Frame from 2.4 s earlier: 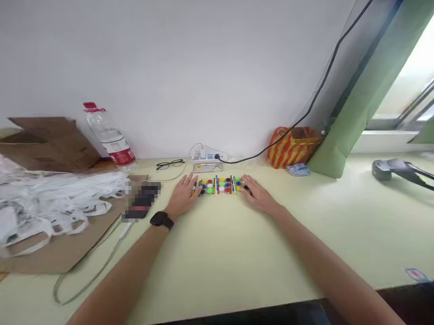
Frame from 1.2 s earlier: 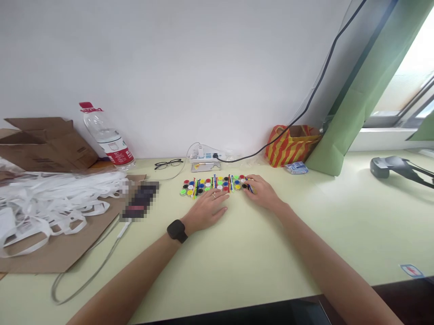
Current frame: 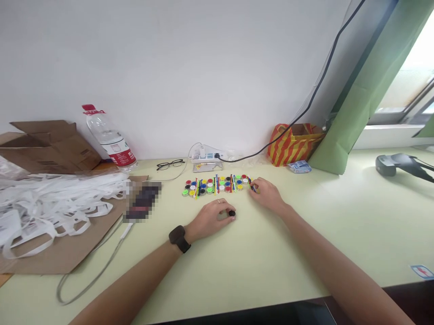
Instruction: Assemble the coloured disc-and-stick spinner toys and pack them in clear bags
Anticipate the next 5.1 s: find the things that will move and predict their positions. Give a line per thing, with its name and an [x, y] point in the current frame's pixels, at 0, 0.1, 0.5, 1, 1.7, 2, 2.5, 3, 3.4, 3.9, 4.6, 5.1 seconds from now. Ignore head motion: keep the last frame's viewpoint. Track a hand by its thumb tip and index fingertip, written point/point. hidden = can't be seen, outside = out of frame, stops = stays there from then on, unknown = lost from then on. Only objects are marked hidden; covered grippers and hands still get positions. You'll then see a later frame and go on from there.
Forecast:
black disc: [232, 213] [232, 213] [233, 213] [232, 211] [230, 208] [229, 208] [228, 205] [228, 209] [228, 211] [226, 205] stops
black arrow stick: [251, 184] [252, 186] [252, 188] [251, 184] [227, 209] [227, 210] [225, 207] [227, 209] [225, 213] [228, 205] stops
left hand: [235, 219]/[238, 215] [234, 220]/[236, 214] [234, 219]/[237, 215] [236, 218]/[237, 212] [234, 216]/[235, 208] [235, 215]/[235, 209] [232, 209]/[233, 206] [233, 214]/[232, 211] [228, 209]/[228, 211] [225, 205]/[227, 202] stops
right hand: [252, 191]/[252, 189] [252, 190]/[252, 188] [255, 187]/[253, 189] [252, 182]/[252, 183] [233, 207]/[231, 206] [232, 211]/[233, 210] [235, 209]/[235, 210] [236, 211]/[234, 213] [234, 209]/[233, 211] [239, 190]/[234, 205] [238, 189]/[242, 209] [240, 186]/[243, 207]

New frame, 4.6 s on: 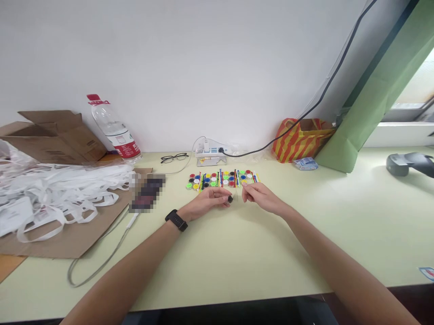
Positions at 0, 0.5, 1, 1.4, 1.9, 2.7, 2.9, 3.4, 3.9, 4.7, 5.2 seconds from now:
right hand: [243, 184]/[246, 204] [245, 181]/[247, 201] [238, 191]/[246, 199] [236, 200]/[246, 203] [238, 203]/[248, 205] [236, 204]/[239, 205] [235, 202]/[235, 202] [237, 196]/[237, 208] [237, 195]/[238, 209] [242, 185]/[239, 207] [241, 186]/[244, 204]

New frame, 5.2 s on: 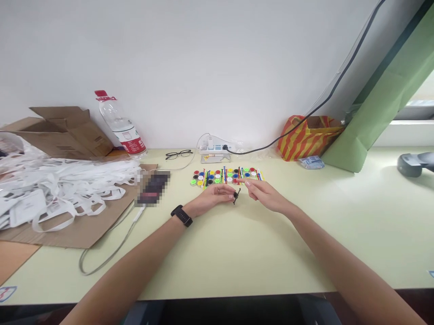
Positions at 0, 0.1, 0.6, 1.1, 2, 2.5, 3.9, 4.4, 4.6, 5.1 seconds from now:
black disc: [235, 195] [236, 196] [236, 195] [237, 201] [280, 205] stops
black arrow stick: [237, 196] [237, 195] [239, 195] [239, 199] [281, 203] stops
yellow arrow stick: hidden hidden hidden hidden [262, 180] hidden [263, 177] [264, 167] [267, 179] [267, 179]
left hand: [234, 198]/[236, 193] [234, 199]/[236, 193] [236, 200]/[237, 194] [239, 206]/[241, 204] stops
right hand: [246, 183]/[248, 201] [246, 184]/[255, 207] [239, 199]/[244, 204] [241, 202]/[241, 205] [275, 199]/[279, 197] [261, 184]/[257, 179] [263, 175]/[264, 177] [268, 170]/[268, 170] [264, 176]/[263, 176] [263, 176]/[260, 176]

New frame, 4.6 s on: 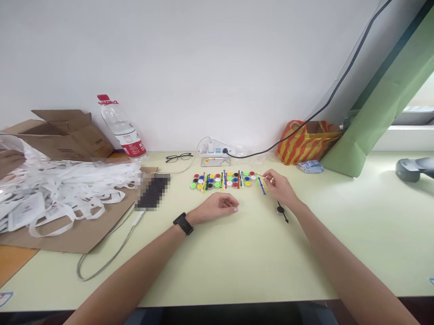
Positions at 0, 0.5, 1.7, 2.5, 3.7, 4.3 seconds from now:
red arrow stick: hidden [263, 180] [259, 174] [263, 181] hidden [239, 198]
red disc: [252, 173] [252, 173] [252, 173] [258, 187] [232, 197] [234, 201]
left hand: [238, 211]/[239, 208] [239, 211]/[240, 208] [239, 212]/[240, 208] [239, 211]/[239, 207] [237, 203]/[237, 200] [239, 208]/[239, 204]

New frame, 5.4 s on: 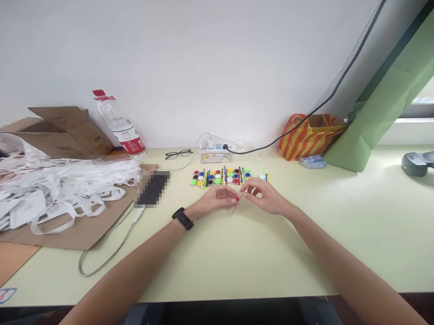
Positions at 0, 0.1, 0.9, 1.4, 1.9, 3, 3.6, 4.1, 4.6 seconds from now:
red arrow stick: [237, 204] [238, 199] [235, 195] [236, 199] [235, 197] stops
left hand: [237, 202]/[238, 197] [236, 199]/[237, 196] [235, 196]/[237, 194] stops
right hand: [245, 194]/[240, 192] [246, 189]/[240, 181] [247, 190]/[252, 200] [240, 201]/[238, 203] [241, 193]/[239, 194] [250, 199]/[253, 214] [242, 196]/[236, 199] [248, 187]/[248, 214] [250, 182]/[234, 197]

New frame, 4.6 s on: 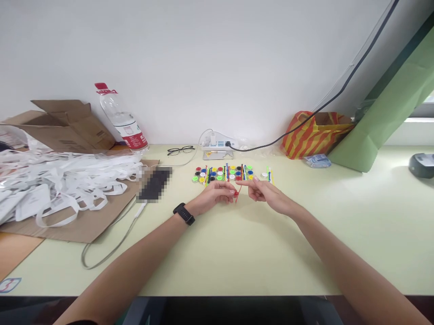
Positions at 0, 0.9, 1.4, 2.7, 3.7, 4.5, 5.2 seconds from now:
red arrow stick: [238, 192] [247, 197] [294, 191] hidden [299, 202] [299, 202] hidden
red disc: [235, 194] [243, 194] [293, 191] hidden [294, 198] [294, 198] hidden
right hand: [254, 180]/[237, 195] [242, 196]/[241, 194] [288, 190]/[292, 191] [274, 183]/[269, 176] [278, 172]/[278, 173] [280, 175]/[275, 177] [277, 177]/[273, 180]

